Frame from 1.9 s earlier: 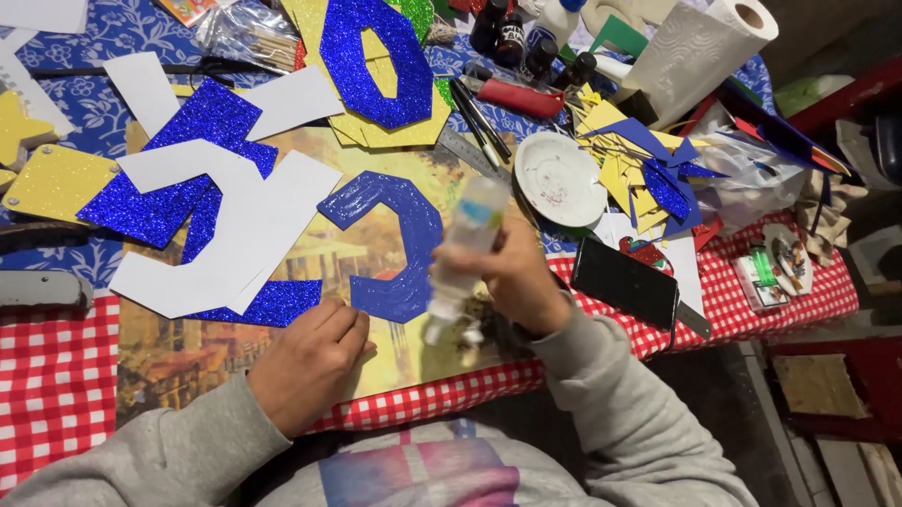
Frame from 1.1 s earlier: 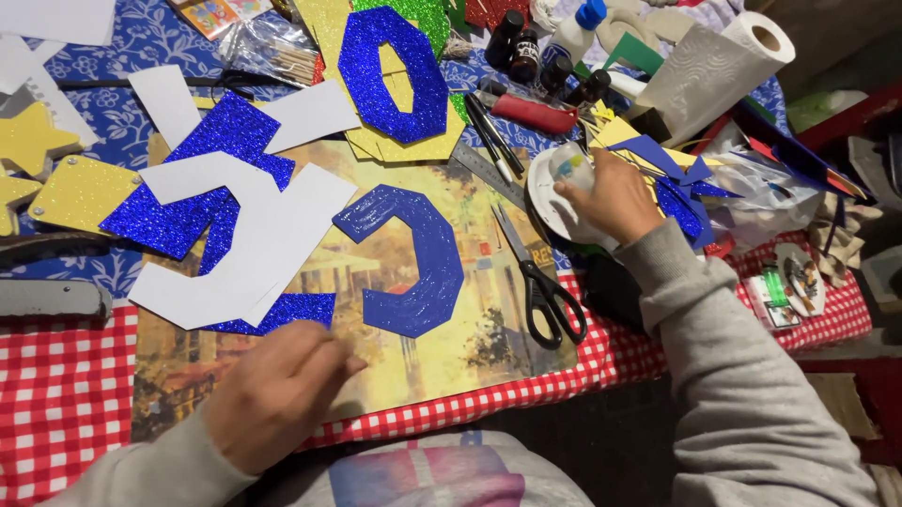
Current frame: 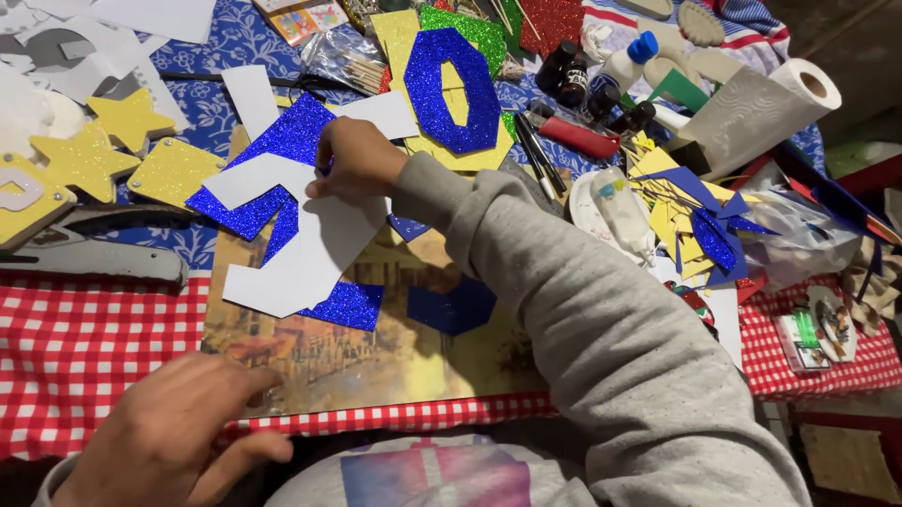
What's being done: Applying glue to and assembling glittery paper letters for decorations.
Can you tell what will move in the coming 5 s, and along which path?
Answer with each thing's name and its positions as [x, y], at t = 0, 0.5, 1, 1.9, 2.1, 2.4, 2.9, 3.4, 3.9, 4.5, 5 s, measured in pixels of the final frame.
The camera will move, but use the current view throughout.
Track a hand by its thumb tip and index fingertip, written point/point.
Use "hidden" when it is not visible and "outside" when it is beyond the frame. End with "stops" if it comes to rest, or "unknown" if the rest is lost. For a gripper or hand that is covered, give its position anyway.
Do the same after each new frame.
blue glitter letter C: [458, 307] [458, 307] [458, 307] [458, 307] [458, 307] [458, 307] [458, 307] [458, 307] [482, 256] [484, 272] [493, 263]
white paper letter C: [321, 232] [317, 232] [490, 267] [499, 270] [503, 268] [506, 267] [499, 267] [497, 268] [497, 271] [500, 281] [506, 269]
left hand: [279, 451]/[264, 388] [294, 410]/[271, 380] [333, 341]/[335, 286] [425, 326]/[435, 287] [431, 337]/[444, 288] [434, 337]/[446, 297] [431, 335]/[437, 297] [429, 340]/[433, 301] [434, 340]/[432, 310] [429, 347]/[428, 312] [382, 218]/[393, 202]
right hand: [311, 203]/[327, 179] [304, 190]/[311, 174] [464, 190]/[467, 208] [481, 210]/[488, 204] [482, 212]/[488, 206] [478, 213]/[486, 203] [478, 213]/[486, 204] [477, 216]/[483, 208] [473, 222]/[483, 210] [465, 237]/[481, 212] [491, 221]/[493, 203]

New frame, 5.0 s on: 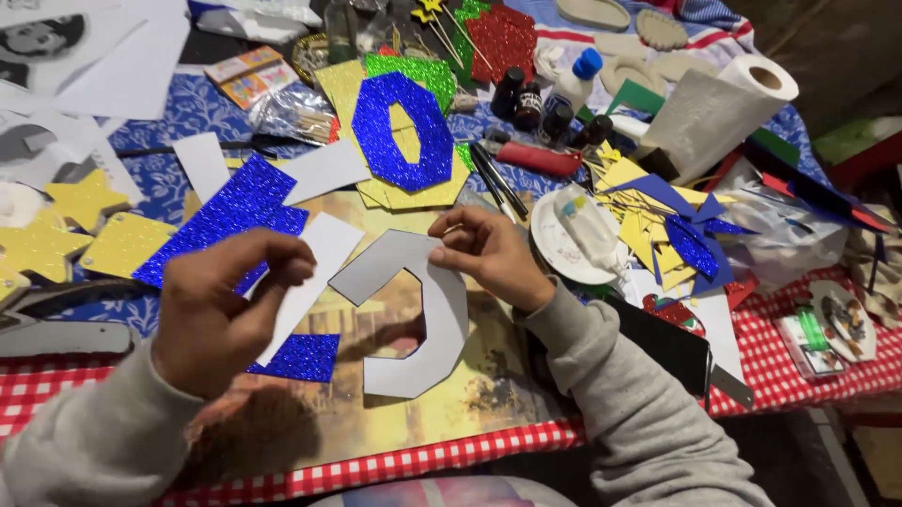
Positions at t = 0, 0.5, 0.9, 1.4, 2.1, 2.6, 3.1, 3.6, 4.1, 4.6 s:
blue glitter letter C: [424, 300] [421, 312] [413, 316] [414, 313] [414, 340] [414, 329] [409, 312] [394, 271] [386, 285] [396, 279]
white paper letter C: [447, 303] [442, 310] [436, 313] [437, 311] [435, 329] [430, 317] [423, 303] [398, 294] [390, 306] [348, 328]
left hand: [294, 271]/[302, 254] [370, 277]/[372, 243] [364, 273]/[377, 265] [362, 272]/[373, 261] [364, 279]/[369, 252] [356, 272]/[361, 254] [356, 268]/[358, 254] [369, 300]/[375, 274] [375, 330]/[379, 319] [380, 309]/[388, 290]
right hand: [433, 256]/[436, 237] [434, 262]/[430, 244] [425, 272]/[421, 259] [424, 274]/[423, 267] [417, 300]/[415, 295] [418, 293]/[418, 296] [420, 282]/[423, 291] [416, 318]/[414, 306] [422, 322]/[419, 311] [422, 331]/[413, 310]

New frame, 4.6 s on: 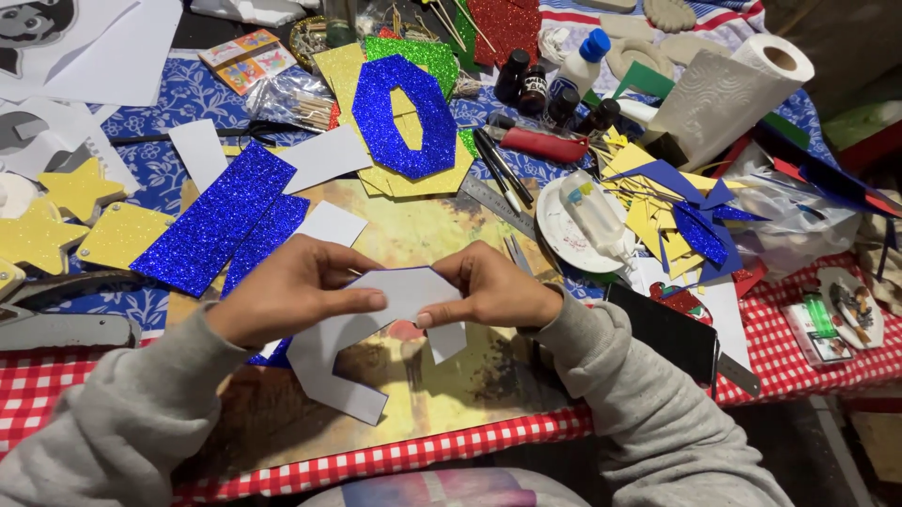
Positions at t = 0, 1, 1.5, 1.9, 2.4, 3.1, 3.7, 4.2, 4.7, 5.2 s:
blue glitter letter C: [395, 270] hidden hidden hidden hidden hidden [415, 330] [368, 132] stops
white paper letter C: [348, 321] [349, 304] [387, 289] [387, 289] [387, 289] [381, 328] [461, 222] hidden hidden hidden
left hand: [379, 302]/[387, 283] [376, 276]/[378, 266] [407, 378]/[381, 288] [408, 377]/[381, 286] [417, 371]/[386, 274] [419, 474]/[420, 367] [421, 238]/[425, 174] [312, 237]/[288, 204] [318, 319]/[288, 267] [404, 148]/[384, 88]
right hand: [423, 323]/[412, 302] [437, 281]/[434, 277] [395, 345]/[396, 259] [403, 324]/[404, 249] [413, 306]/[416, 238] [480, 267]/[458, 221] [477, 334]/[462, 288] [459, 143]/[487, 114] [551, 214]/[566, 200] [397, 105]/[417, 56]

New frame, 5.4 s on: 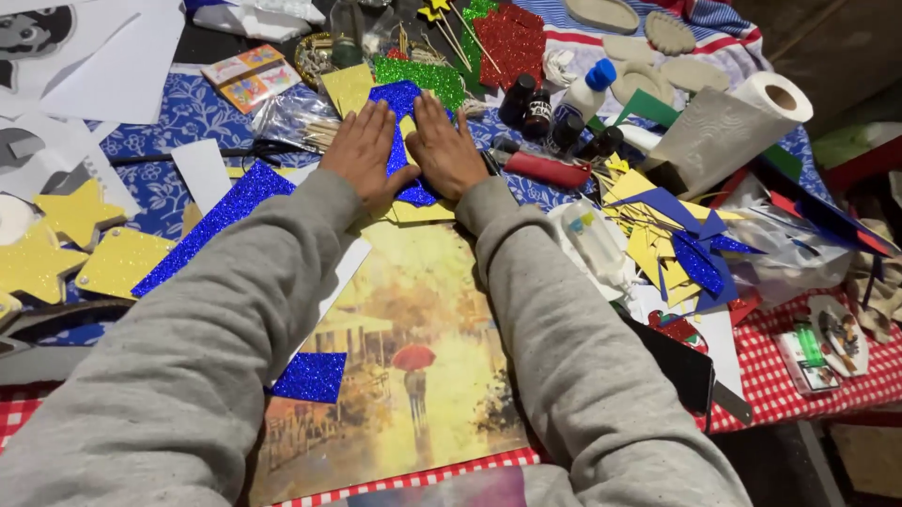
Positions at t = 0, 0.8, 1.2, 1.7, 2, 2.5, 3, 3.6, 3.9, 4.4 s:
white paper rectangle: [348, 268] [313, 291] [290, 317] [21, 264] [85, 280] [331, 266] [404, 330] [388, 359] [410, 333] [402, 368]
blue glitter rectangle: [211, 230] [211, 230] [216, 278] [208, 284] [258, 259] [386, 461] stops
blue glitter letter L: [309, 377] [309, 377] [275, 283] [235, 406] stops
left hand: [416, 171]/[389, 110] [318, 335]/[270, 291] [278, 349]/[242, 313] outside [45, 338]/[34, 320] [288, 335]/[284, 315] [348, 346]/[345, 332] [349, 411]/[341, 363] [351, 413]/[343, 363] [373, 378]/[355, 306]
right hand: [407, 141]/[418, 99] [513, 307]/[518, 270] [515, 298]/[518, 272] [245, 260]/[292, 211] [314, 223]/[320, 207] [456, 465]/[440, 402] [427, 334]/[426, 329] [398, 364]/[409, 340] [415, 355]/[425, 335] [406, 386]/[408, 370]

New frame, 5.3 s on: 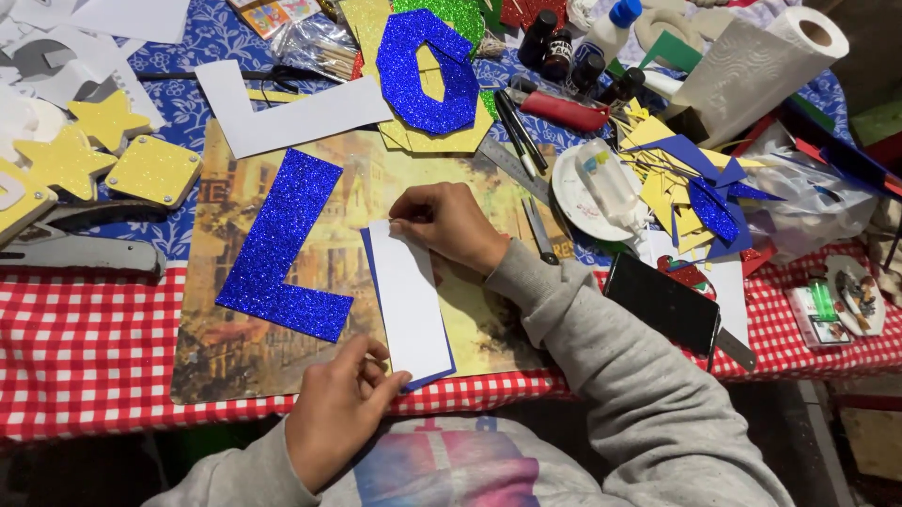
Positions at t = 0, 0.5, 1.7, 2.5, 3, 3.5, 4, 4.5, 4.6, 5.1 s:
clear glue bottle: [609, 183] [609, 183] [609, 183] [609, 183] [604, 174] [641, 159] [471, 257] [431, 269] [428, 272] [443, 277]
white paper rectangle: [409, 301] [399, 303] [419, 290] [436, 266] [439, 266] [361, 193] [353, 199] stops
blue glitter rectangle: [379, 307] [367, 291] [411, 231] [417, 258] [421, 275] stops
left hand: [405, 378]/[385, 360] [391, 392]/[387, 332] [379, 368]/[382, 334] [398, 328]/[387, 274] [405, 322]/[386, 260] [348, 264]/[334, 224] [409, 377]/[401, 339] [403, 372]/[393, 344] [404, 371]/[394, 343] [404, 369]/[395, 331]
right hand: [393, 229]/[395, 217] [398, 243]/[391, 222] [439, 231]/[414, 200] [474, 234]/[468, 195] [585, 199]/[626, 177] [583, 195]/[608, 161] [445, 285]/[451, 246] [403, 305]/[413, 268] [401, 304]/[411, 269] [418, 306]/[436, 271]

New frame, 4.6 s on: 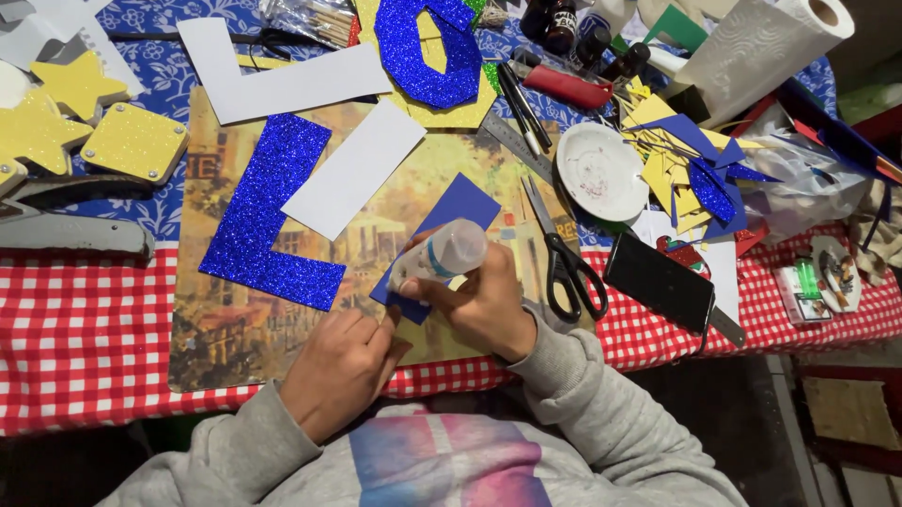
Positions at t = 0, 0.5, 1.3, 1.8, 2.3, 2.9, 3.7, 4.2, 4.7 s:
clear glue bottle: [441, 256] [458, 262] [420, 255] [459, 222] [457, 236] [424, 258] [447, 237] [444, 225] [468, 196]
left hand: [405, 353]/[394, 325] [405, 352]/[395, 312] [402, 353]/[389, 339] [405, 354]/[397, 313] [408, 358]/[398, 309] [405, 358]/[393, 348] [408, 357]/[391, 325] [407, 360]/[395, 313] [406, 363]/[394, 316]
right hand: [405, 285]/[414, 249] [422, 288]/[442, 251] [380, 282]/[395, 265] [423, 244]/[430, 228] [434, 282]/[436, 209] [387, 295]/[400, 255] [412, 258]/[424, 229] [405, 254]/[421, 224] [434, 217]/[445, 199]

